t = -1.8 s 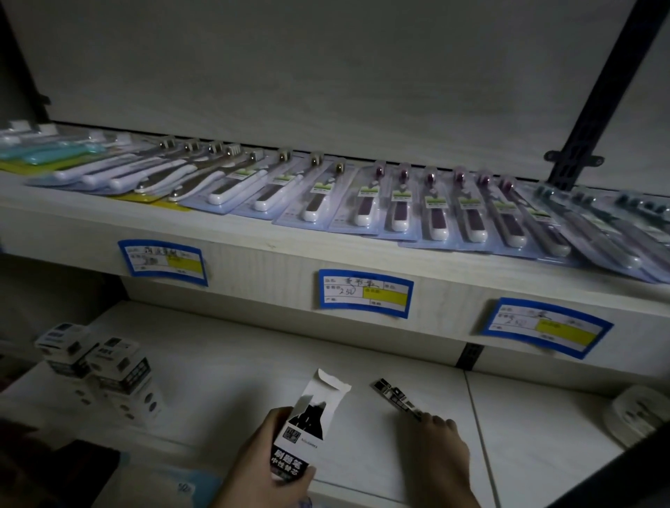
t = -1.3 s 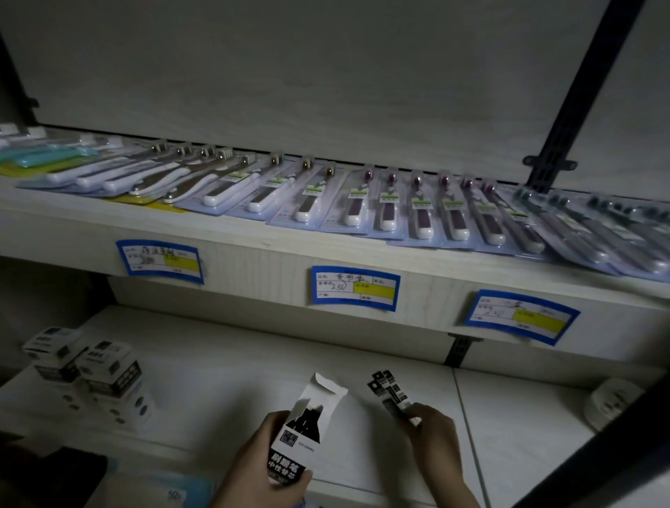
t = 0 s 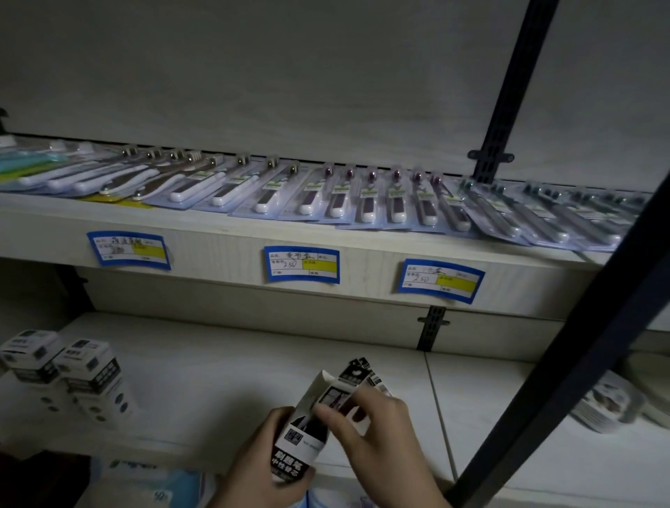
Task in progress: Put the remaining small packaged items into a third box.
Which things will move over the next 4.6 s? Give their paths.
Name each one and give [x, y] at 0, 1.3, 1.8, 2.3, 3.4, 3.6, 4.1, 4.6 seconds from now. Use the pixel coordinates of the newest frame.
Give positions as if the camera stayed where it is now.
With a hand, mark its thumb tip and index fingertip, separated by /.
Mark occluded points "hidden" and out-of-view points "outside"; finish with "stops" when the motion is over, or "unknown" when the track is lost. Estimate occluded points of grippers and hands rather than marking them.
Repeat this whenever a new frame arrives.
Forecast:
black and white pen refill box: [300, 438] hidden [288, 424] [270, 413] [267, 409] [266, 412] [270, 423] [282, 429]
slim packaged pen refill: hidden [381, 392] [381, 392] [373, 383] [387, 399] [383, 399] [385, 389] [351, 362]
right hand: [314, 405]/[318, 415] [297, 441]/[298, 430] [349, 376]/[341, 381] [379, 397]/[375, 400] [382, 400]/[391, 412] [384, 407]/[389, 414] [379, 396]/[380, 400] [347, 367]/[353, 369]

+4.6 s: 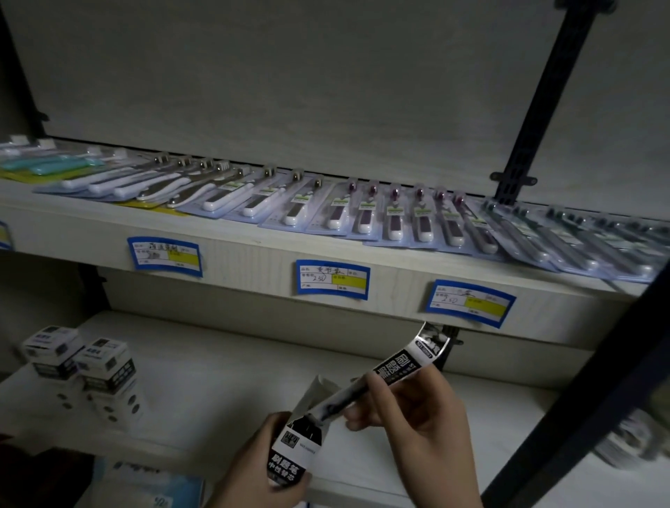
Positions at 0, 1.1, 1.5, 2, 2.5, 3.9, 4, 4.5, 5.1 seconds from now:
black and white pen refill box: [296, 442] [304, 442] [310, 447] [306, 445] [302, 443] [285, 432] [287, 433] [296, 424] [298, 416]
slim packaged pen refill: [375, 379] [342, 408] [337, 423] hidden hidden hidden hidden hidden hidden
slim packaged pen refill: [385, 408] [385, 408] [385, 408] [385, 408] [385, 408] [369, 448] [366, 430] [378, 359] [347, 371]
left hand: [313, 470]/[307, 414] [315, 482]/[312, 424] [319, 477]/[321, 425] unknown
right hand: [370, 383]/[375, 386] [330, 405]/[332, 416] [322, 416]/[318, 422] unknown

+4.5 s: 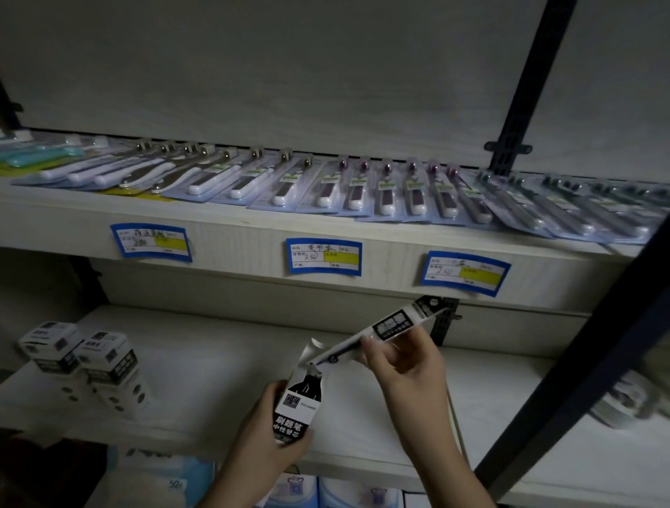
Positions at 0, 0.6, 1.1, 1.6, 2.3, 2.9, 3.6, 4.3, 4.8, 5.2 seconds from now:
black and white pen refill box: [298, 403] [300, 395] [302, 393] [305, 388] [309, 392] [310, 394] [326, 409] [321, 401] [318, 398] [313, 403]
slim packaged pen refill: [374, 334] [343, 348] [329, 375] [336, 364] hidden hidden hidden hidden hidden hidden
left hand: [306, 437]/[300, 394] [312, 429]/[302, 384] [317, 428]/[303, 377] [320, 423]/[311, 373] [332, 423]/[320, 368] [328, 429]/[301, 357] [345, 440]/[334, 385] [338, 429]/[323, 365] [337, 426]/[319, 368] [330, 432]/[308, 375]
right hand: [361, 343]/[367, 333] [334, 357]/[337, 347] [322, 375]/[316, 374] [327, 362]/[320, 374] [305, 381]/[312, 383] [346, 392]/[345, 362] [337, 380]/[339, 387] [343, 382]/[329, 349] [330, 374]/[319, 358] [330, 380]/[313, 371]

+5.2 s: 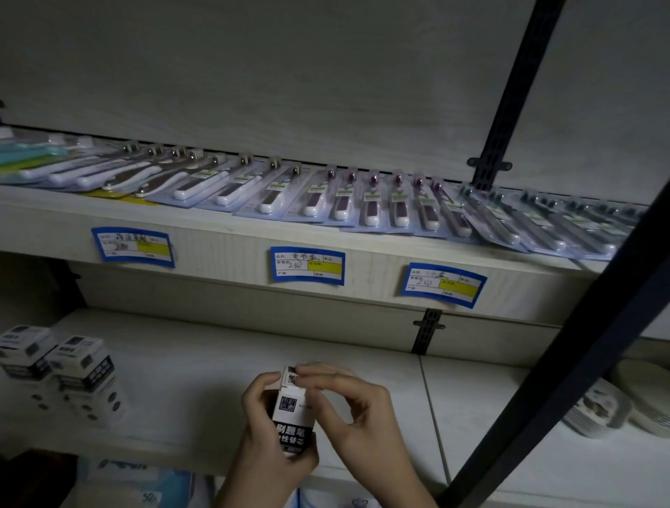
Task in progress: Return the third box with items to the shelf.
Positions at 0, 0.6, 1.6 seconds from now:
black and white pen refill box: [294, 412] [260, 412] [140, 381]
left hand: [311, 442]/[289, 384] [294, 431]/[255, 378] [159, 385]/[128, 345]
right hand: [312, 389]/[295, 380] [292, 414]/[274, 378] [238, 386]/[216, 386]

